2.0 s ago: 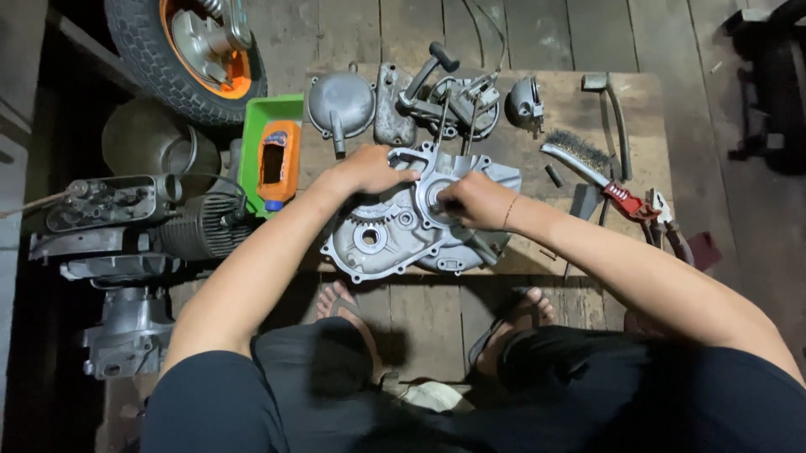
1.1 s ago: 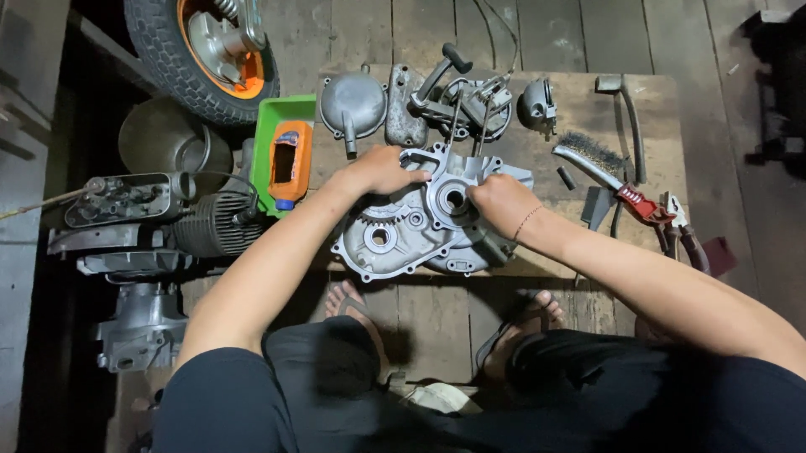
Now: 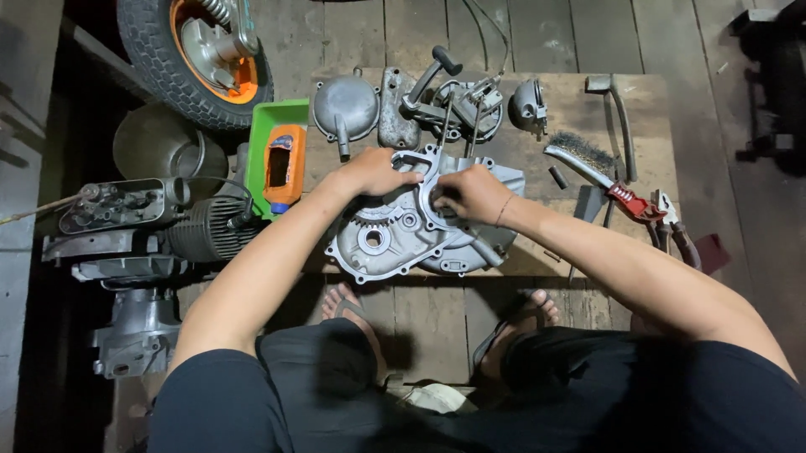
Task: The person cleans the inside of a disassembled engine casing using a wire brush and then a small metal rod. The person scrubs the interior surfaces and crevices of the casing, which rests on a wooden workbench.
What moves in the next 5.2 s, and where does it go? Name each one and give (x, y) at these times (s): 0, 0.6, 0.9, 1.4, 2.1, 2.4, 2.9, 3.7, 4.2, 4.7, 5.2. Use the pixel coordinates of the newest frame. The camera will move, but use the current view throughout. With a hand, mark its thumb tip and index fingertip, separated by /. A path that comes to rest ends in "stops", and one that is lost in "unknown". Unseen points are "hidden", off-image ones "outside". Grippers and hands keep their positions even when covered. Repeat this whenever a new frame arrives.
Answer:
right hand: (437, 204)/(438, 197) (455, 202)/(460, 204) (441, 209)/(435, 211) (468, 186)/(468, 187) (449, 219)/(444, 218) (443, 217)/(437, 209) (465, 191)/(465, 190) (464, 209)/(464, 204) (458, 184)/(457, 184) (466, 186)/(463, 182) (447, 228)/(439, 216)

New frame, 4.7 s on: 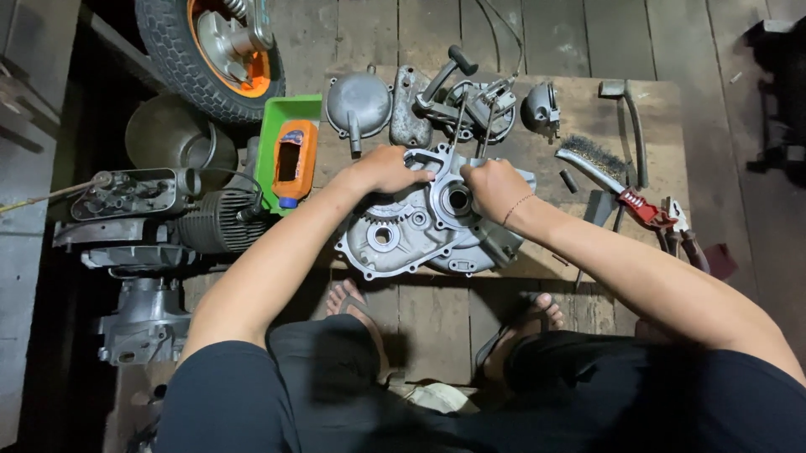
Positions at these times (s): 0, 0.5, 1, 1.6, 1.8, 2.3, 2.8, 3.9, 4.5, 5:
right hand: (477, 186)/(474, 183) (456, 228)/(449, 216) (453, 212)/(451, 209) (467, 187)/(459, 186) (477, 200)/(478, 200) (457, 193)/(454, 192) (466, 218)/(460, 210) (466, 183)/(463, 184) (486, 197)/(482, 193) (471, 208)/(474, 210)

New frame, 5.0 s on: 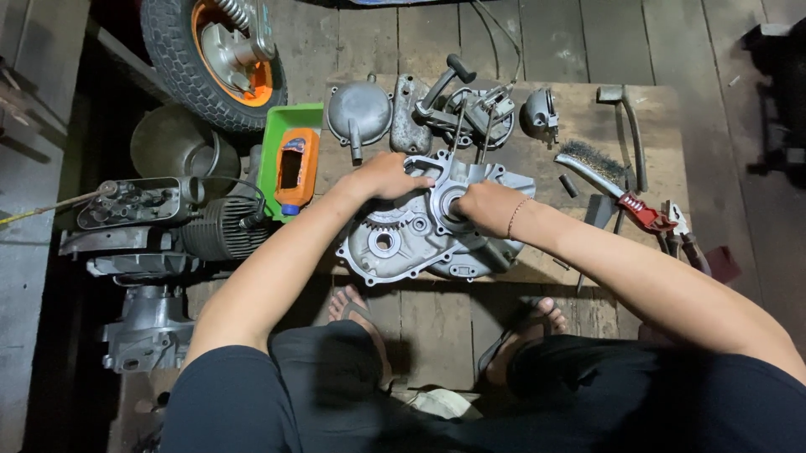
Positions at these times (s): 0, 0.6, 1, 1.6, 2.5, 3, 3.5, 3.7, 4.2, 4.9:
right hand: (470, 212)/(473, 214) (456, 215)/(461, 224) (450, 217)/(449, 217) (457, 200)/(458, 200) (472, 211)/(472, 210) (478, 198)/(471, 194) (473, 196)/(475, 186) (478, 198)/(479, 191) (490, 208)/(487, 192) (448, 205)/(445, 200)

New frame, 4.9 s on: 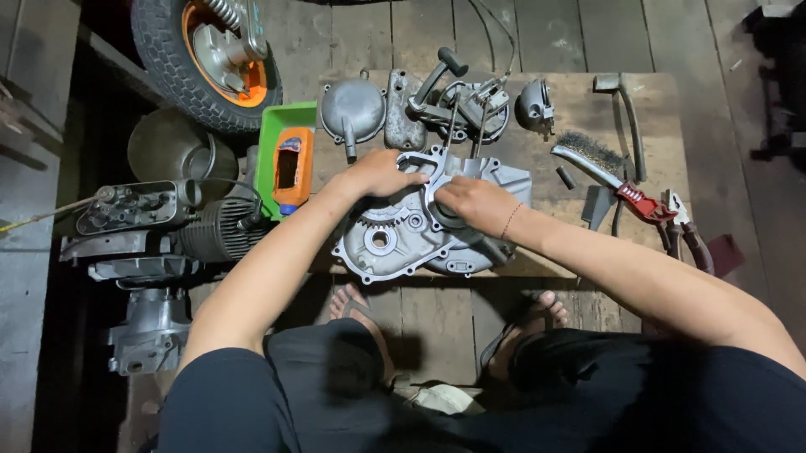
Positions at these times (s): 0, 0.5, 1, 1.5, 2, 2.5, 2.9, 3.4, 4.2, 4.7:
right hand: (445, 201)/(442, 196) (456, 206)/(452, 205) (466, 210)/(462, 211) (473, 202)/(474, 203) (441, 196)/(442, 191) (471, 191)/(470, 190) (468, 195)/(469, 191) (459, 222)/(437, 203) (466, 187)/(460, 179) (457, 185)/(446, 177)

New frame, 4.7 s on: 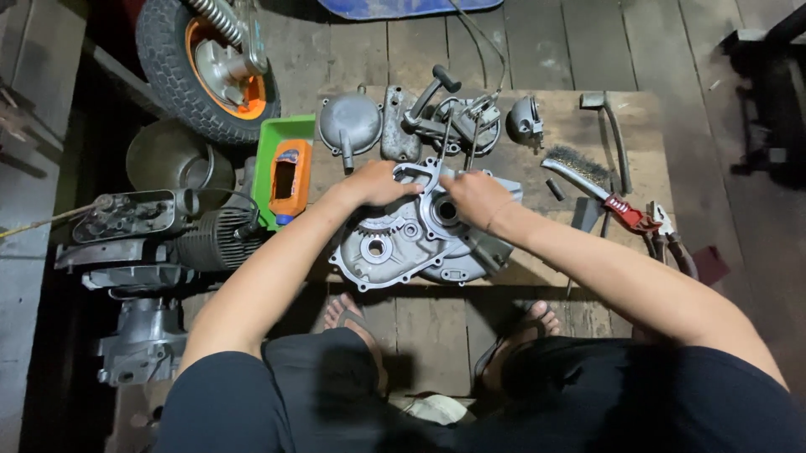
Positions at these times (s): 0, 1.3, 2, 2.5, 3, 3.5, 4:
right hand: (455, 196)/(445, 188) (468, 218)/(463, 214) (445, 220)/(431, 213) (443, 215)/(433, 208) (460, 196)/(454, 191) (459, 220)/(449, 212) (480, 210)/(471, 204)

